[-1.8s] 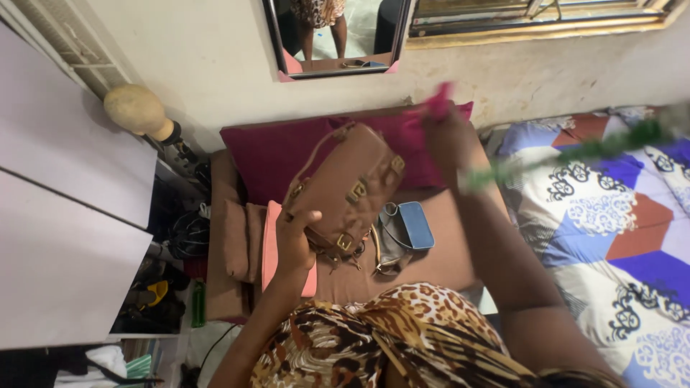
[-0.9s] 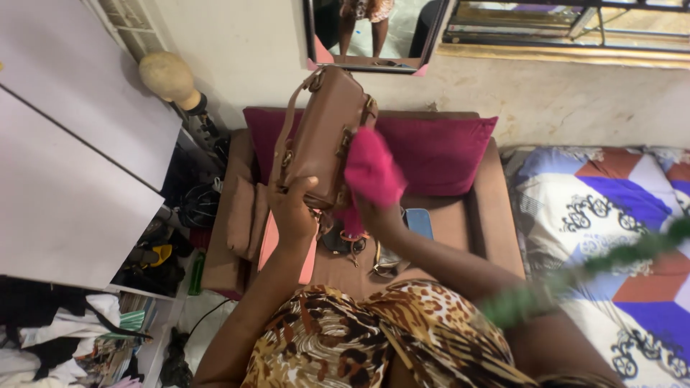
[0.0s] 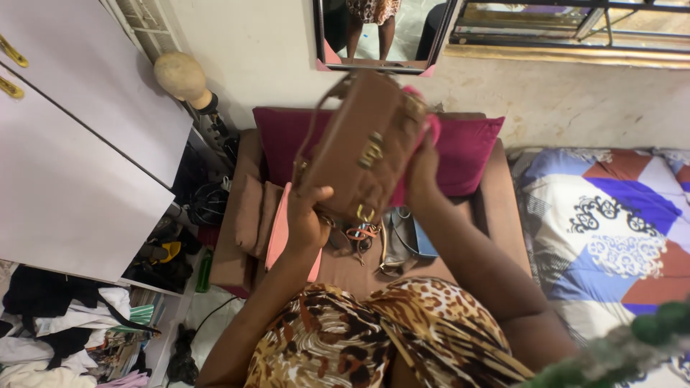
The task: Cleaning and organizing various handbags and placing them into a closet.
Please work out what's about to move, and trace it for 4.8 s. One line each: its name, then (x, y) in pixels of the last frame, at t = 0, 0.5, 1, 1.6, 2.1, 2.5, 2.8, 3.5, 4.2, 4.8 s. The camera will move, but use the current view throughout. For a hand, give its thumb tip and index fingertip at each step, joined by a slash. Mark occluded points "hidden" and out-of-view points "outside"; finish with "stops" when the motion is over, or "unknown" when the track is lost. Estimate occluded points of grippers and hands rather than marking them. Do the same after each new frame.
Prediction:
tan leather handbag with gold buckles: (364, 149) (388, 147) (351, 173) (363, 195) (369, 193) (326, 200) (254, 212) (148, 300) (110, 309) (22, 271)
bright pink cleaning cloth: (423, 127) (431, 182) (395, 191) (410, 170) (416, 177) (405, 197) (410, 244) (247, 334) (235, 302) (180, 277)
left hand: (323, 190)/(326, 168) (339, 169)/(328, 153) (327, 185)/(334, 156) (336, 212)/(339, 160) (337, 217)/(342, 170) (285, 227)/(284, 194) (220, 254)/(215, 223) (149, 296)/(121, 291) (112, 386)/(116, 364) outside
right hand: (433, 129)/(404, 125) (396, 183)/(394, 163) (382, 216)/(369, 183) (357, 215)/(345, 192) (393, 184)/(392, 174) (397, 212)/(390, 202) (401, 240)/(377, 215) (190, 346)/(175, 287) (172, 254)/(149, 256) (108, 225)/(87, 226)

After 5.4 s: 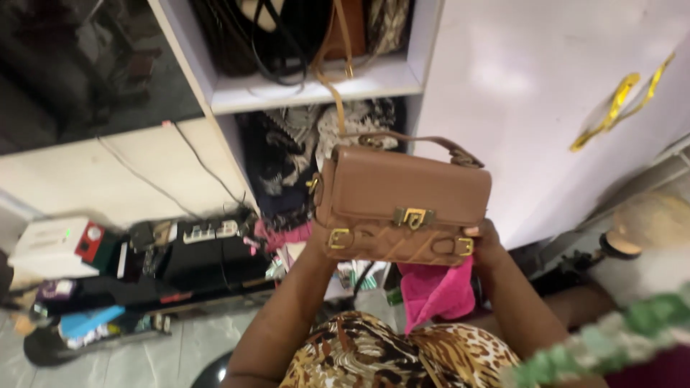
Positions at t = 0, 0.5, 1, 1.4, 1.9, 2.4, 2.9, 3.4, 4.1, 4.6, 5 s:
tan leather handbag with gold buckles: (404, 207) (332, 122) outside outside outside outside hidden hidden hidden hidden hidden
bright pink cleaning cloth: (437, 291) (376, 209) outside outside (327, 13) (447, 259) outside outside outside outside outside
left hand: (357, 206)/(357, 175) (296, 108)/(317, 89) (272, 98)/(301, 89) (278, 116)/(301, 111) (305, 111)/(328, 110) (359, 141)/(377, 148) (488, 270)/(499, 286) outside outside outside outside
right hand: (469, 233)/(439, 212) (396, 146)/(385, 133) outside outside outside (473, 233)/(474, 231) outside outside outside outside outside

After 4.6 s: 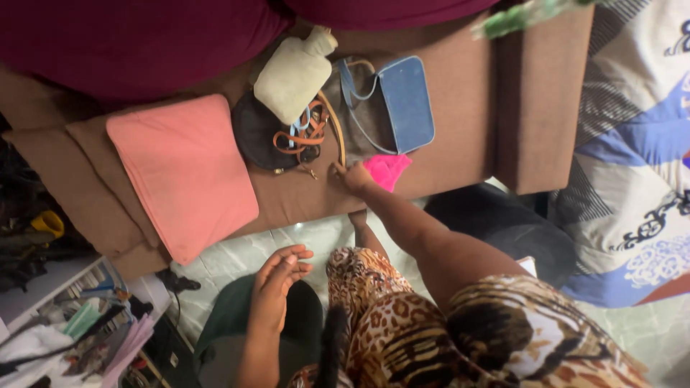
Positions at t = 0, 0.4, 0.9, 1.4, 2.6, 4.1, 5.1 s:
bright pink cleaning cloth: (386, 170) (384, 178) (356, 303) outside outside outside outside
dark brown shoulder bag with tan zipper trim: (356, 124) (360, 115) (325, 199) (204, 314) outside outside outside
left hand: (289, 258)/(302, 249) (270, 278)/(284, 265) (248, 338)/(255, 310) outside outside outside outside
right hand: (345, 182)/(331, 174) (355, 177)/(357, 170) (348, 262)/(312, 247) outside unknown

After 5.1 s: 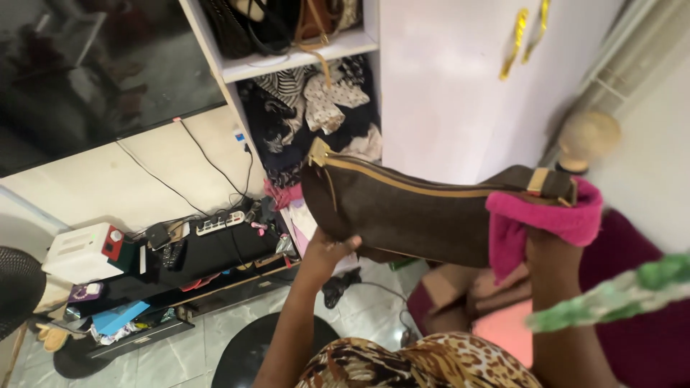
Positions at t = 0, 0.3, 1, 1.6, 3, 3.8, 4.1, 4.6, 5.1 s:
bright pink cleaning cloth: (534, 221) (486, 201) (464, 85) (371, 25) (473, 116) outside outside outside outside
dark brown shoulder bag with tan zipper trim: (415, 213) (384, 190) (372, 75) outside outside hidden hidden hidden hidden
left hand: (356, 241)/(347, 219) (337, 206)/(337, 203) (320, 112)/(299, 104) outside (303, 40)/(305, 14) (491, 185)/(497, 189) (570, 301)/(573, 305) outside outside
right hand: (521, 203)/(537, 190) (477, 192)/(483, 171) (447, 77)/(455, 55) (354, 8)/outside (376, 64)/(375, 52) (488, 383)/(496, 377) outside outside outside

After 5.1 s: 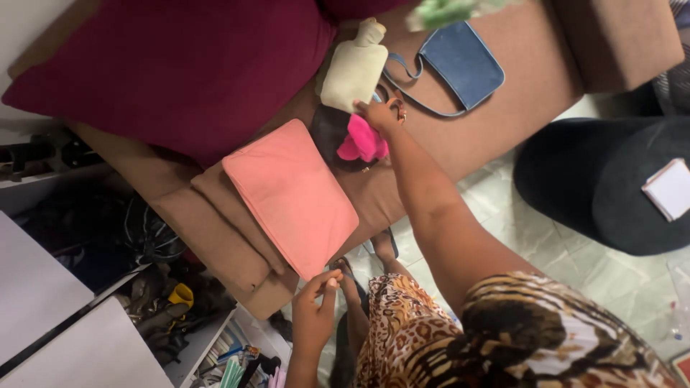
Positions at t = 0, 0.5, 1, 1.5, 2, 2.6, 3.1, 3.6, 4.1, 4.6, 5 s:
bright pink cleaning cloth: (363, 140) (370, 227) outside outside outside outside outside outside outside outside outside
pale green cartoon hot water bottle: (354, 73) (324, 170) (272, 287) outside outside outside outside outside outside outside outside
left hand: (334, 279)/(337, 271) (340, 277)/(299, 248) outside/(228, 371) outside outside outside outside outside outside outside outside
right hand: (358, 102)/(367, 108) (345, 268)/(359, 260) outside/(351, 347) outside outside outside outside outside outside outside outside

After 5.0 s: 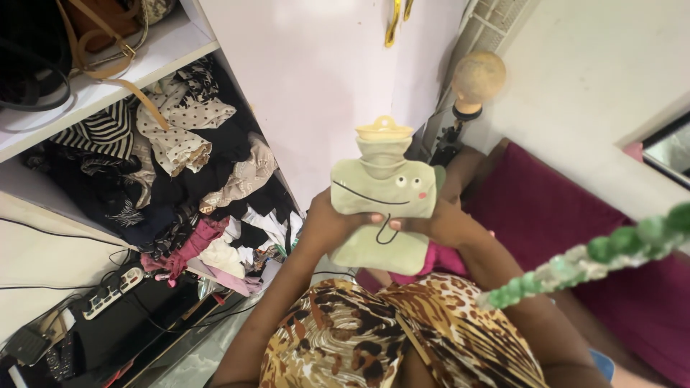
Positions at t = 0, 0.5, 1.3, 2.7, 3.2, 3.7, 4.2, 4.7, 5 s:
bright pink cleaning cloth: (440, 261) (430, 262) hidden (375, 275) (392, 253) (395, 249) (438, 240) (406, 225) (391, 245)
pale green cartoon hot water bottle: (384, 203) (378, 206) (369, 194) (353, 194) (366, 190) (375, 185) (380, 208) (362, 198) (360, 203)
left hand: (379, 218)/(368, 195) (362, 198)/(360, 198) (354, 188)/(344, 191) (331, 176)/(340, 168) (346, 182)/(347, 168) (351, 194)/(349, 170) (370, 213)/(361, 182) (355, 209)/(358, 178) (352, 212)/(355, 183)
right hand: (396, 227)/(390, 203) (385, 225)/(378, 202) (389, 225)/(398, 222) (360, 264)/(355, 252) (367, 208)/(374, 205) (372, 194)/(380, 193) (401, 217)/(394, 195) (378, 203)/(375, 186) (366, 198)/(371, 196)

